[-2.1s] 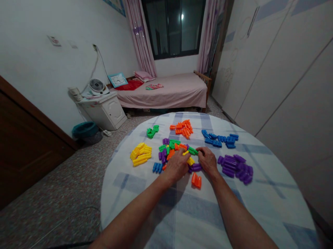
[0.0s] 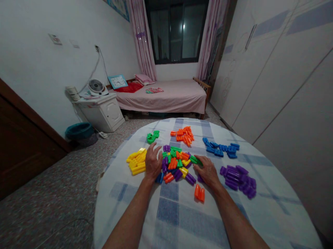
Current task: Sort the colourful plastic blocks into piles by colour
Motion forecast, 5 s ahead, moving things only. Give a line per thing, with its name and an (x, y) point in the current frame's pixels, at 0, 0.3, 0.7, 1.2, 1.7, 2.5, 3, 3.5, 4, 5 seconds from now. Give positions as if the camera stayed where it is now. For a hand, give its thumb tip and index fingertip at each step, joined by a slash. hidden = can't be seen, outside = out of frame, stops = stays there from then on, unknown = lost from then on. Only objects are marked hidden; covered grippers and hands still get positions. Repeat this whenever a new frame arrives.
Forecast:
green plastic block: (196, 160) (196, 160) (196, 160) (195, 160) (204, 162) (175, 146) (160, 138) (164, 139) stops
green plastic block: (165, 155) (165, 155) (165, 155) (168, 153) hidden hidden hidden (149, 143) (149, 143) hidden
green plastic block: (173, 154) (173, 154) (173, 154) (173, 154) (173, 154) (173, 154) (173, 154) (173, 154) (173, 151) (149, 135)
left hand: (158, 152)/(159, 148) (160, 154)/(162, 153) (162, 158)/(164, 153) (167, 154)/(169, 149) (200, 163)/(201, 161) (178, 149)/(181, 145) (160, 142)/(160, 139) (168, 160)/(170, 155) (176, 152)/(173, 151) (149, 135)/(148, 136)
right hand: (195, 164)/(193, 157) (197, 164)/(195, 160) (199, 162)/(196, 158) (201, 161)/(198, 158) (208, 159)/(204, 155) (209, 158)/(204, 155) (206, 159)/(203, 155) (205, 159)/(202, 156) (204, 160)/(201, 157) (204, 160)/(200, 158)

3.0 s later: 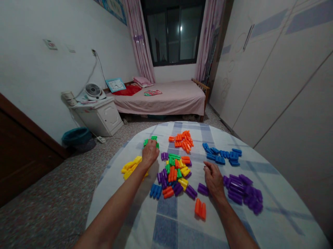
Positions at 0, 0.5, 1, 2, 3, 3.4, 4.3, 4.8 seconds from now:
green plastic block: (172, 161) (172, 161) (172, 159) (147, 141) hidden hidden hidden hidden
green plastic block: (175, 156) (175, 156) (175, 156) (175, 156) (175, 156) (175, 156) (164, 144) (154, 145)
left hand: (158, 149)/(158, 145) (166, 169)/(169, 163) (174, 160)/(172, 159) (146, 141)/(146, 142) (158, 149)/(160, 146) (153, 150)/(156, 150) (164, 147)/(165, 143) (166, 161)/(165, 155)

